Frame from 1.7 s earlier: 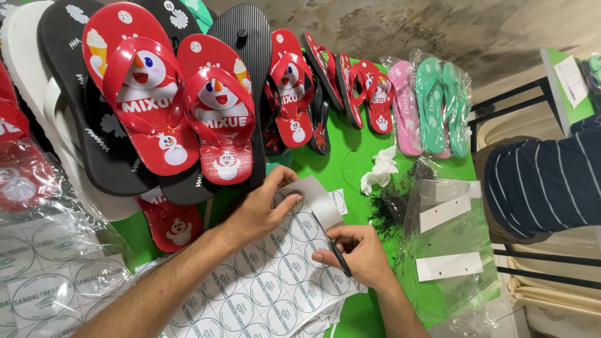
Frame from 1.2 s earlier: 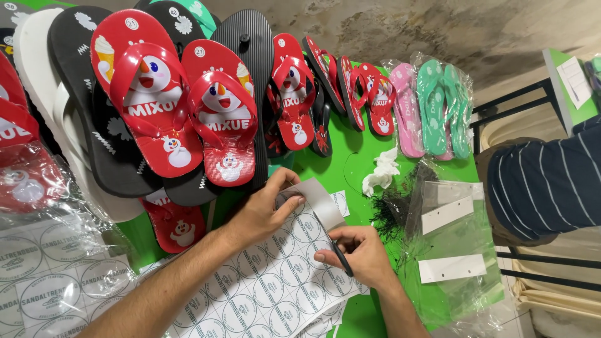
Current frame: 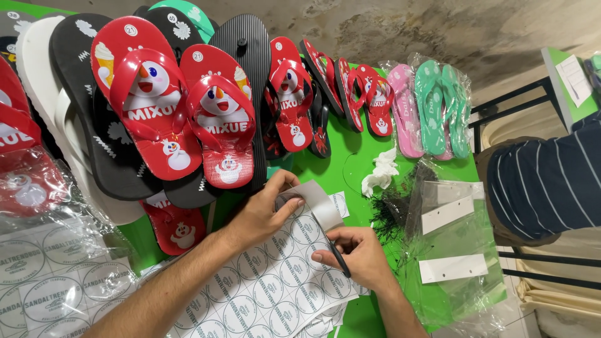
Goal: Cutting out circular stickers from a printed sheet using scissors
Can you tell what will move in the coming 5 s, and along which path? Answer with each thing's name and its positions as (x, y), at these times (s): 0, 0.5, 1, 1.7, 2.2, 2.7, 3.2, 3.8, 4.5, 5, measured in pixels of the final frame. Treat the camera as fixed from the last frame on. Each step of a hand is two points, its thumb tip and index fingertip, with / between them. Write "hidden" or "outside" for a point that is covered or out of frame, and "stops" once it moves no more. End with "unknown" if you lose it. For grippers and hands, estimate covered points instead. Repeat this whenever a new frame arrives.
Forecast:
printed sheet of circular stickers: (258, 281) (258, 281) (259, 280) (267, 281) (286, 277) (291, 281) (275, 294) (276, 302) (280, 309) (280, 311)
black-handled scissors: (333, 247) (332, 246) (332, 246) (339, 251) (347, 255) (354, 261) (352, 263) (352, 266) (346, 262) (344, 259)
left hand: (301, 200)/(298, 191) (301, 200)/(298, 191) (301, 200)/(299, 191) (310, 208)/(303, 200) (317, 219)/(314, 228) (312, 228)/(305, 238) (304, 229)/(299, 234) (307, 230)/(295, 238) (316, 237)/(298, 244) (317, 237)/(299, 246)
right hand: (313, 257)/(317, 249) (312, 257)/(317, 249) (313, 257)/(316, 248) (321, 266)/(329, 260) (333, 273)/(341, 265) (340, 276)/(343, 261) (340, 281)/(344, 266) (340, 285)/(344, 269) (334, 283)/(339, 269) (332, 278)/(337, 263)

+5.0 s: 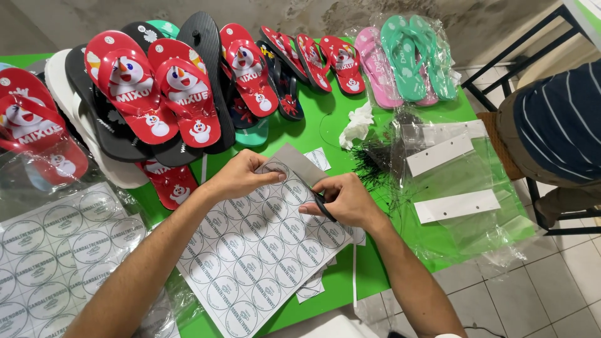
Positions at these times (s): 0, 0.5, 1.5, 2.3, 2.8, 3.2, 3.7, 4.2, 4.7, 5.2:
left hand: (286, 179)/(271, 188) (287, 178)/(273, 187) (286, 179)/(273, 188) (284, 180)/(281, 186) (284, 179)/(283, 184) (283, 179)/(282, 185) (285, 180)/(283, 185) (284, 180)/(283, 184) (284, 172)/(276, 179) (285, 172)/(274, 179)

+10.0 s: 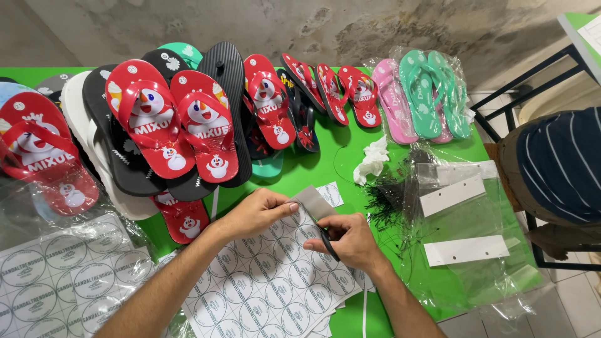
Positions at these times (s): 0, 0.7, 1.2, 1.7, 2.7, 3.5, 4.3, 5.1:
left hand: (296, 209)/(283, 224) (296, 210)/(284, 226) (297, 210)/(286, 225) (298, 209)/(290, 224) (299, 210)/(288, 225) (298, 211)/(295, 225) (299, 211)/(289, 225) (299, 212)/(288, 226)

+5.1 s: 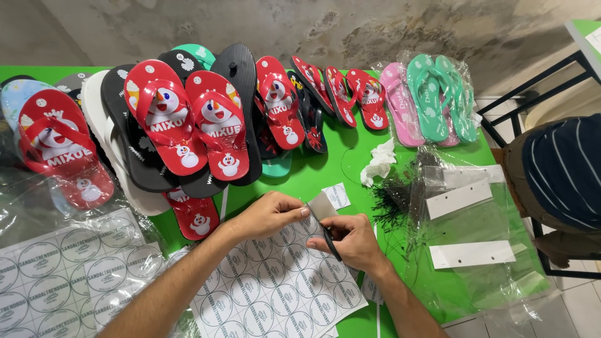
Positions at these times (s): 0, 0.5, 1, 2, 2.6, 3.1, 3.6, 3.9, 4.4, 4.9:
printed sheet of circular stickers: (276, 282) (278, 281) (316, 261) (342, 235) (371, 238) (350, 225) (342, 223) (342, 225) (318, 221) (318, 226)
black-handled scissors: (324, 232) (327, 231) (410, 223) (438, 233) (467, 250) (439, 292) outside outside outside outside
left hand: (308, 212)/(296, 225) (308, 213)/(300, 225) (304, 206)/(308, 212) (301, 194)/(295, 156) (306, 212)/(296, 167) (302, 194)/(301, 169) (311, 198)/(315, 173) (310, 200)/(309, 178) (305, 193)/(299, 162) (295, 198)/(291, 171)
right hand: (306, 245)/(318, 237) (312, 241)/(322, 233) (381, 233)/(392, 219) (414, 232)/(428, 225) (442, 243)/(456, 236) (420, 272)/(424, 270) outside outside outside outside

